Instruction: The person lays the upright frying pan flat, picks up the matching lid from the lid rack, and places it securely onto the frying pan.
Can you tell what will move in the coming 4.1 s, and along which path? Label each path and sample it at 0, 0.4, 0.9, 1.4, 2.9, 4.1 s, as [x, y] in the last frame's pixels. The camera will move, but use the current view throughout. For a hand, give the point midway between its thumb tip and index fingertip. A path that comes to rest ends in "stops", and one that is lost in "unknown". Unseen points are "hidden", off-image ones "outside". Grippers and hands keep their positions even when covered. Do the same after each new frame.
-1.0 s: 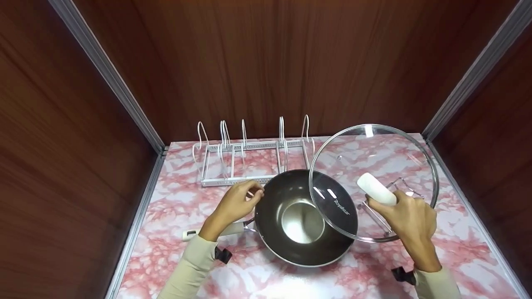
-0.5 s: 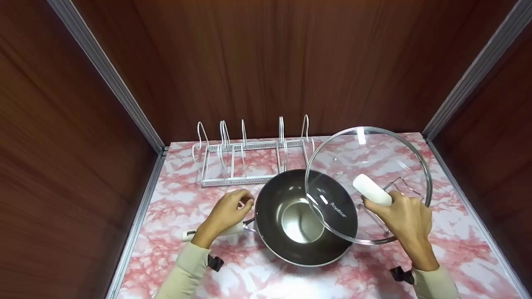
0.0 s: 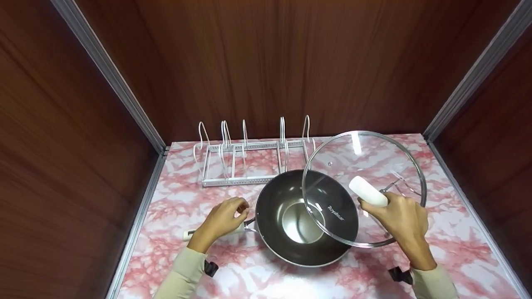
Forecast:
glass lid with white handle: [364, 189] [361, 190] [356, 193] [351, 196] [335, 202] [322, 207]
left hand: [252, 208] [250, 216] [248, 225] [242, 231] stops
right hand: [377, 203] [373, 202] [369, 202] [364, 204] [350, 206] [338, 207]

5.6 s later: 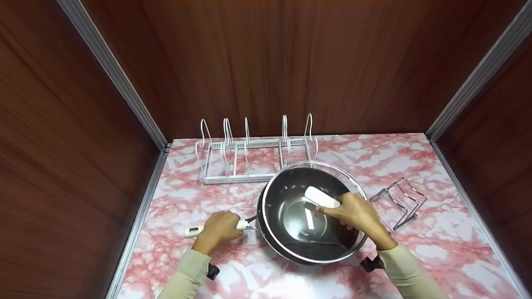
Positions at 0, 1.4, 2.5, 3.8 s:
right hand: [332, 209] [324, 214] stops

